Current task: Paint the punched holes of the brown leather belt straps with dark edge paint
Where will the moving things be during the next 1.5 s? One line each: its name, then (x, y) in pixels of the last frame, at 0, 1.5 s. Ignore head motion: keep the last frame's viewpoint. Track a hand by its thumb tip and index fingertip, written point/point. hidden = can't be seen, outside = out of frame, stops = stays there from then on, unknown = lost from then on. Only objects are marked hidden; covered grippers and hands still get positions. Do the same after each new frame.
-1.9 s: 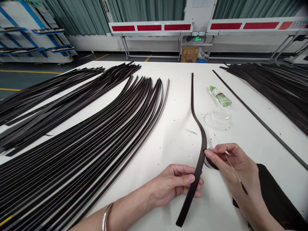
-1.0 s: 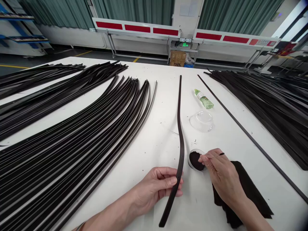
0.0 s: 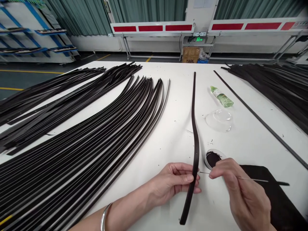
thin metal paint applicator: (243, 178) (231, 184)
right hand: (228, 176)/(216, 179) (214, 179)/(204, 182)

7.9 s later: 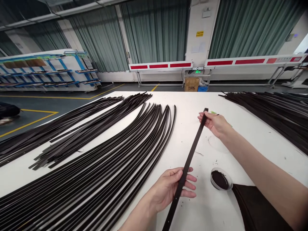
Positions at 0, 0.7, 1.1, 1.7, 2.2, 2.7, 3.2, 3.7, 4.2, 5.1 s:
brown leather belt strap: (188, 164) (200, 166) (202, 165) (203, 166) (202, 164) (202, 166) (202, 167) stops
thin metal paint applicator: hidden (253, 164) (241, 172) (234, 173) (251, 170) (240, 179) (234, 192) (235, 192) (234, 193) (225, 173)
left hand: (185, 170)/(194, 172) (198, 178)/(201, 176) (202, 188)/(205, 187) (201, 187)/(206, 188) (201, 187)/(205, 185) (203, 191)/(206, 186) (204, 192)/(205, 186) (205, 193)/(206, 187) (205, 193)/(206, 187) (204, 190)/(208, 184)

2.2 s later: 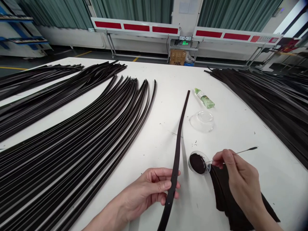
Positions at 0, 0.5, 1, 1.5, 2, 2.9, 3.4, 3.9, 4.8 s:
brown leather belt strap: (178, 153) (177, 154) (177, 155) (178, 156) (179, 157) (179, 159) (176, 158) (176, 155) (177, 154)
thin metal paint applicator: (231, 155) (219, 166) (213, 187) (213, 187) (213, 189) (204, 163) (228, 154) (217, 161) (224, 159)
left hand: (174, 183)/(180, 176) (176, 186)/(180, 177) (177, 188)/(180, 176) (178, 189)/(180, 178) (179, 188)/(181, 178) (178, 188)/(183, 176) (175, 183)/(178, 177) (174, 179)/(177, 174) (176, 182)/(178, 176)
right hand: (223, 154)/(215, 163) (216, 166)/(206, 172) (204, 184)/(193, 187) (202, 185)/(191, 185) (200, 187)/(190, 188) (190, 162)/(194, 159) (212, 147)/(204, 137) (208, 161)/(210, 173) (223, 156)/(213, 165)

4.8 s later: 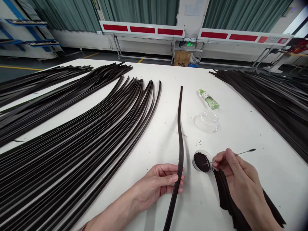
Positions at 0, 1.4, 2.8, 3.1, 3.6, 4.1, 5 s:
thin metal paint applicator: (228, 157) (214, 186) (224, 157) (230, 159) (217, 159) (230, 158) (214, 158)
right hand: (227, 155)/(217, 163) (200, 183)/(190, 183) (211, 151)/(205, 142) (220, 156)/(213, 164) (209, 158)/(211, 169) (226, 154)/(217, 164) (208, 159)/(208, 168)

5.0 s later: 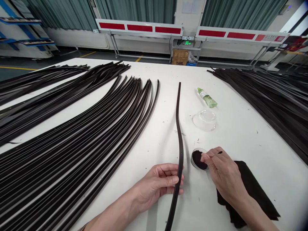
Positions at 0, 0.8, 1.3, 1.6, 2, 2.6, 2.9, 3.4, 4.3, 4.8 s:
thin metal paint applicator: (212, 156) (222, 173) (216, 182) (212, 182) (211, 185) (231, 185) (209, 182) (227, 154) (214, 156) (226, 155)
right hand: (206, 157)/(206, 166) (212, 172)/(201, 178) (202, 179)/(192, 182) (199, 179)/(189, 182) (198, 180)/(188, 183) (210, 177)/(197, 179) (188, 165)/(197, 165) (212, 149)/(205, 143) (206, 158)/(206, 165) (221, 155)/(212, 162)

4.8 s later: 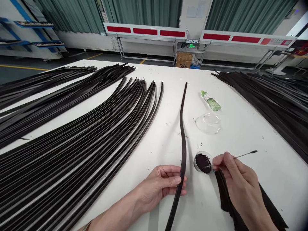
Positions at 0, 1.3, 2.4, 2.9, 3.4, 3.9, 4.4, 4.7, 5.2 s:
thin metal paint applicator: (231, 159) (217, 186) (216, 183) (216, 155) (226, 160) (218, 159) (235, 158) (224, 157) (228, 159)
left hand: (184, 179)/(184, 173) (184, 183)/(185, 174) (185, 182)/(188, 173) (185, 184)/(188, 178) (185, 181)/(184, 175) stops
right hand: (226, 159)/(216, 166) (202, 181)/(193, 183) (197, 170)/(200, 170) (203, 148)/(201, 142) (218, 158)/(213, 166) (209, 160)/(210, 170) (229, 154)/(222, 165) (215, 158)/(212, 167) (217, 157)/(213, 166)

